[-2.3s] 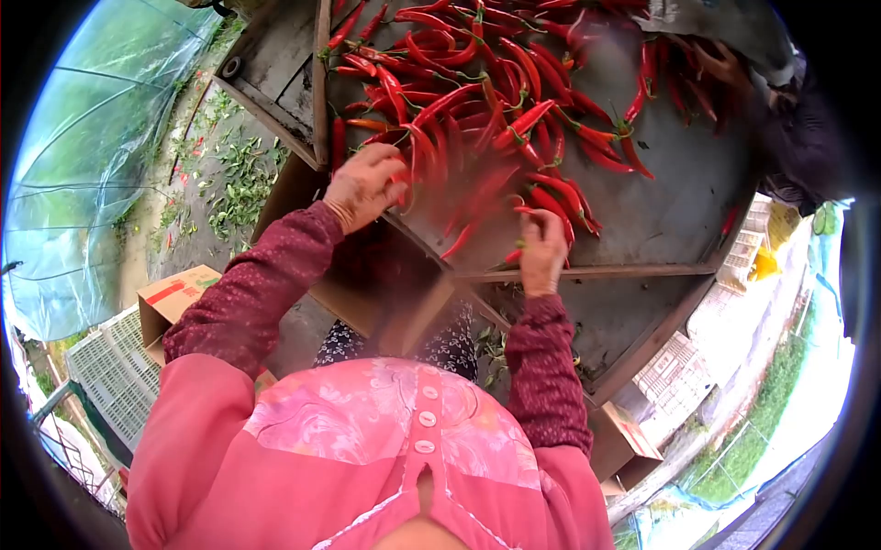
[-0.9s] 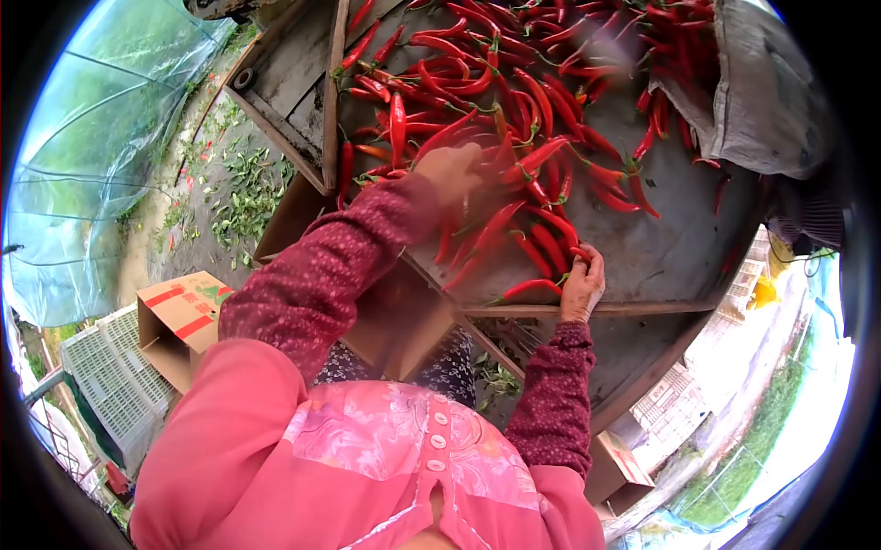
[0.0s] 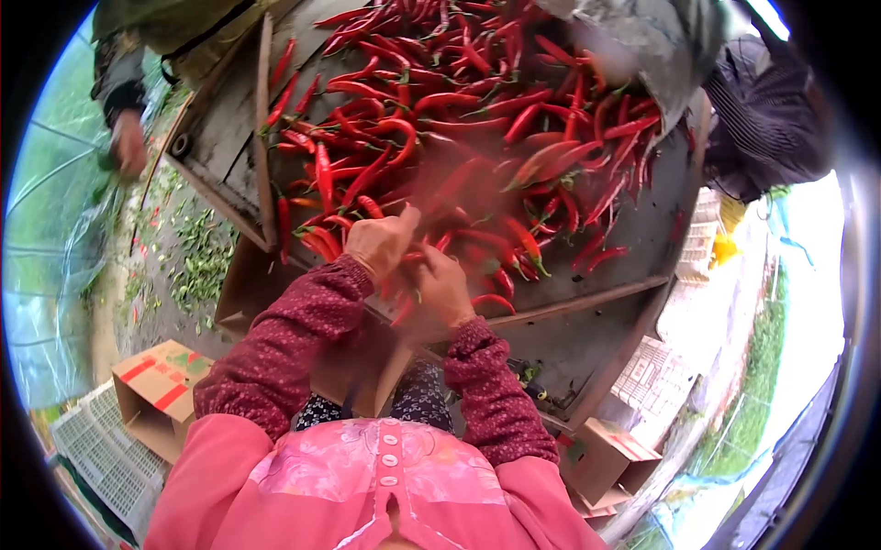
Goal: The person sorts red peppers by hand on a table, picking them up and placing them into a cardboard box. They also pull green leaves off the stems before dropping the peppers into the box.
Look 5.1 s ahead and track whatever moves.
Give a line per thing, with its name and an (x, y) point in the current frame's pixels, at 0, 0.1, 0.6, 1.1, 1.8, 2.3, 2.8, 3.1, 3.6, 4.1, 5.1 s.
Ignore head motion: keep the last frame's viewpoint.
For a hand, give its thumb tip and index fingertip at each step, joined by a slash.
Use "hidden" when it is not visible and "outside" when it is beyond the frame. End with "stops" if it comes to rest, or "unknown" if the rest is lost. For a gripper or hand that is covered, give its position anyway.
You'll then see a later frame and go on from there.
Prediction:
small pepper with green stem: hidden hidden hidden hidden (528, 350) (565, 364) (629, 357) hidden hidden hidden hidden
left hand: (409, 228)/(409, 220) (415, 220)/(414, 214) (387, 215)/(388, 210) (286, 343)/(289, 341) (202, 384)/(206, 381) (241, 359)/(244, 356) (306, 329)/(305, 321) (311, 319)/(314, 313) (307, 232)/(300, 214) (371, 260)/(363, 232) (333, 192)/(348, 168)
right hand: (414, 262)/(411, 248) (420, 255)/(416, 240) (451, 244)/(453, 227) (478, 275)/(466, 266) (533, 335)/(522, 309) (584, 365)/(589, 338) (640, 369)/(645, 363) (639, 349)/(645, 341) (487, 316)/(492, 303) (408, 288)/(421, 265) (485, 269)/(515, 241)

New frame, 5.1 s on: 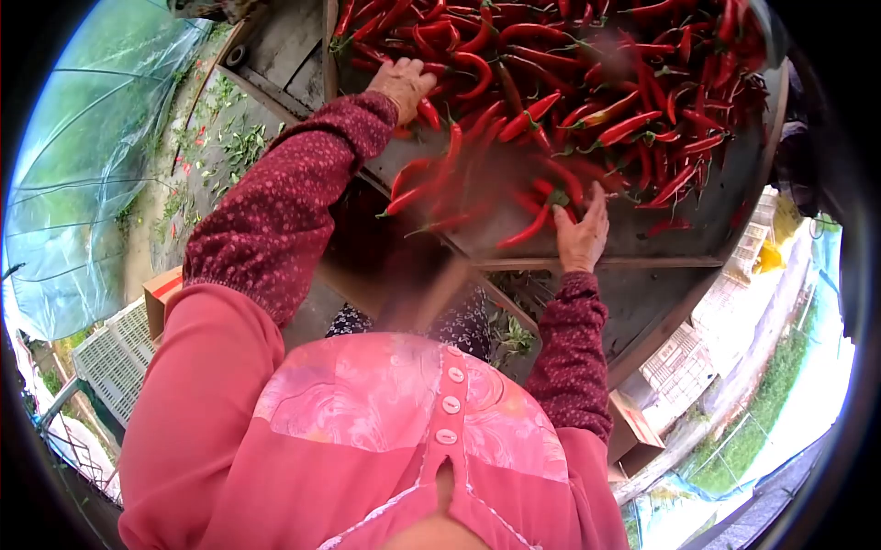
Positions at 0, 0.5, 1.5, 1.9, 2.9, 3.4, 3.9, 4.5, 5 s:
handful of red peppers: (461, 186) (460, 215) (415, 212) (368, 210) hidden hidden hidden hidden hidden
cluster of curved red peppers: hidden hidden hidden hidden (444, 128) (430, 142) stops
left hand: (408, 104)/(425, 82) (411, 197)/(431, 178) (382, 206)/(390, 180) (393, 85)/(393, 36) (400, 174)/(406, 152) (348, 78)/(347, 72) (360, 49)/(342, 46) (344, 89)/(340, 87) (324, 80)/(327, 86)
right hand: (559, 207)/(594, 184) (502, 233)/(513, 209) (426, 248)/(438, 206) (497, 194)/(502, 176) (461, 215)/(468, 203) (477, 299)/(478, 293) (503, 387)/(504, 388) (507, 365)/(512, 366) (490, 300)/(496, 308)

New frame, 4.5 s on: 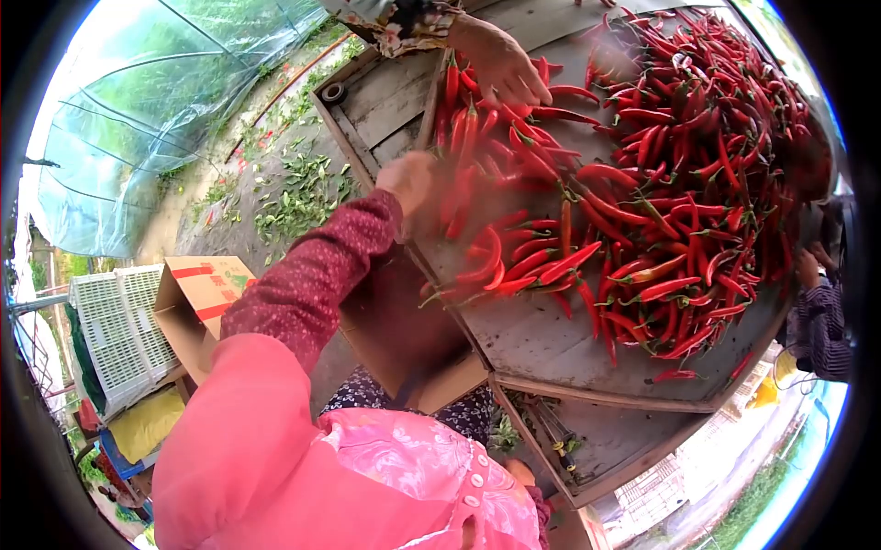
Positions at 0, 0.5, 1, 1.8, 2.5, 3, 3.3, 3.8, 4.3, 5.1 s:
thin leafy stem: hidden (409, 167) (428, 242) (389, 300) hidden hidden hidden hidden hidden hidden
cluster of curved red peppers: (498, 258) (498, 258) (498, 258) (498, 258) (498, 258) (498, 258) (498, 258) (498, 258) (486, 291) hidden
left hand: (431, 180)/(427, 174) (419, 168)/(418, 174) (429, 247)/(441, 251) (399, 308)/(390, 323) (247, 228)/(243, 239) (447, 230)/(449, 202) (477, 133)/(476, 116) (493, 178)/(490, 148) (485, 274)/(504, 258) (518, 223)/(510, 192)
right hand: (495, 465)/(499, 467) (503, 415)/(506, 421) (445, 270)/(445, 248) (407, 327)/(407, 320) (490, 272)/(495, 258) (530, 301)/(541, 277) (560, 316)/(574, 298) (547, 300)/(575, 284) (547, 302)/(569, 281) (555, 300)/(574, 277)

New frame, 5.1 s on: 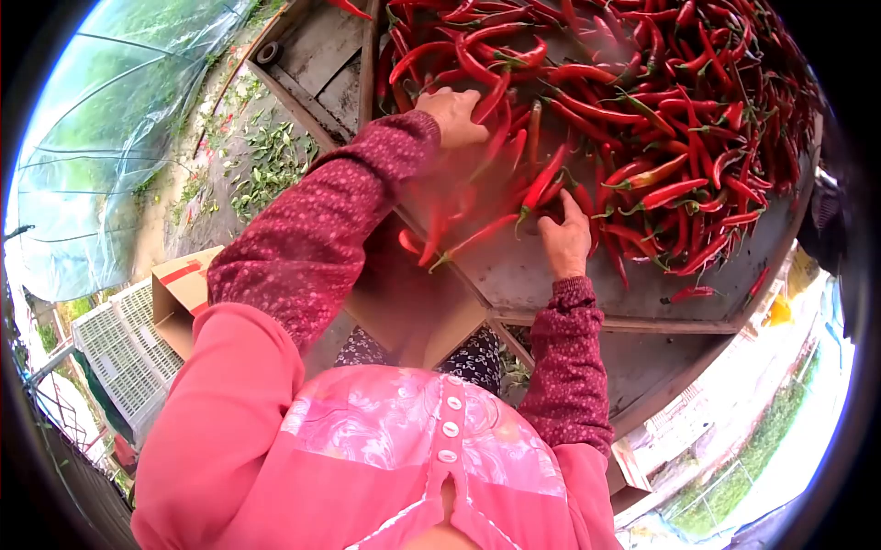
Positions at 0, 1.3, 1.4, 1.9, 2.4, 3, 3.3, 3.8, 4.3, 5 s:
thin red pepper with green stem: hidden hidden hidden hidden hidden hidden hidden (552, 220) (541, 290) (559, 306)
handful of red peppers: hidden hidden hidden (552, 194) (505, 185) (424, 240) hidden hidden hidden hidden
left hand: (485, 135)/(472, 106) (434, 120)/(386, 84) (424, 124)/(383, 82) (461, 125)/(432, 82) (510, 168)/(495, 124) (407, 219)/(419, 199) (492, 100)/(469, 96) (507, 228)/(506, 212) (558, 105)/(546, 77) (620, 196)/(619, 171)
right hand: (546, 218)/(564, 189) (585, 238)/(605, 217) (583, 237)/(604, 215) (540, 221)/(574, 197) (528, 179)/(553, 170) (438, 273)/(449, 237) (462, 268)/(460, 251) (552, 214)/(542, 200) (566, 258)/(556, 244) (584, 276)/(577, 260)

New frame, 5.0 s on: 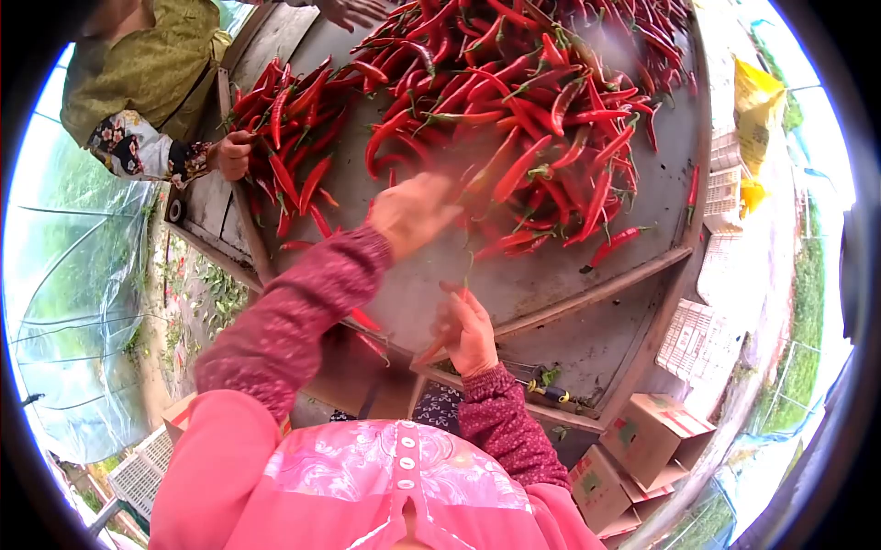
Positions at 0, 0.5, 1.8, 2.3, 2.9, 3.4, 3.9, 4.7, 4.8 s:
orange-red pepper: (489, 168) (506, 277) (514, 341) (513, 352) (516, 361) (513, 367) (506, 362) (555, 346) (579, 353)
thin red pepper with green stem: (445, 334) (497, 297) (502, 342) (506, 352) (503, 361) (501, 365) (496, 362) (541, 343) (569, 347)
left hand: (449, 211)/(439, 189) (477, 310)/(478, 294) (504, 162)/(506, 140) (474, 195)/(497, 165) (401, 230)/(422, 216) (525, 247)/(527, 238) (479, 232)/(479, 228) (260, 297)/(259, 279) (312, 272)/(318, 252)
right hand: (455, 298)/(446, 286) (532, 265)/(511, 246) (530, 305)/(523, 290) (536, 315)/(530, 299) (538, 323)/(530, 307) (535, 329)/(529, 312) (527, 324)/(521, 310) (587, 315)/(583, 294) (612, 322)/(609, 301)

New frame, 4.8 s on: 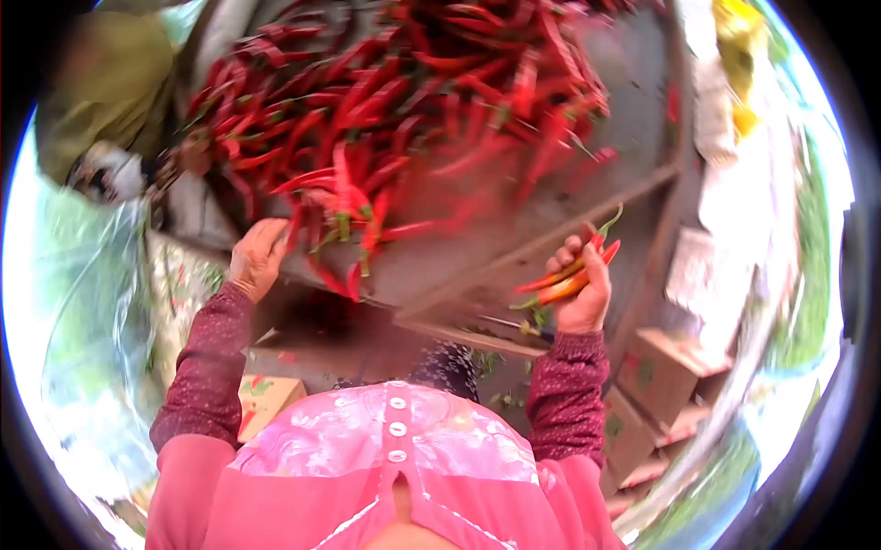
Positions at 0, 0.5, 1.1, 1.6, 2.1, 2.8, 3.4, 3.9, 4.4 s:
orange-red pepper: (564, 286) (666, 293) hidden hidden hidden hidden hidden hidden hidden
thin red pepper with green stem: (548, 279) (673, 286) hidden hidden hidden hidden hidden hidden hidden
small orange pepper piece: hidden hidden hidden hidden hidden hidden hidden (273, 186) (398, 232)
left hand: (280, 242)/(283, 222) (388, 199)/(407, 167) (359, 171)/(361, 153) (292, 175)/(294, 171) (332, 212)/(314, 167) (297, 238)/(277, 212) (271, 211)/(273, 199) (273, 196)/(271, 187) (335, 167)/(317, 133)
right hand: (590, 248)/(586, 226) (684, 270)/(689, 268) (676, 249)/(679, 244) (512, 246)/(510, 231) (422, 253)/(416, 243) (388, 261)/(393, 222) (340, 326)/(332, 313) (348, 261)/(344, 244) (390, 259)/(387, 245)

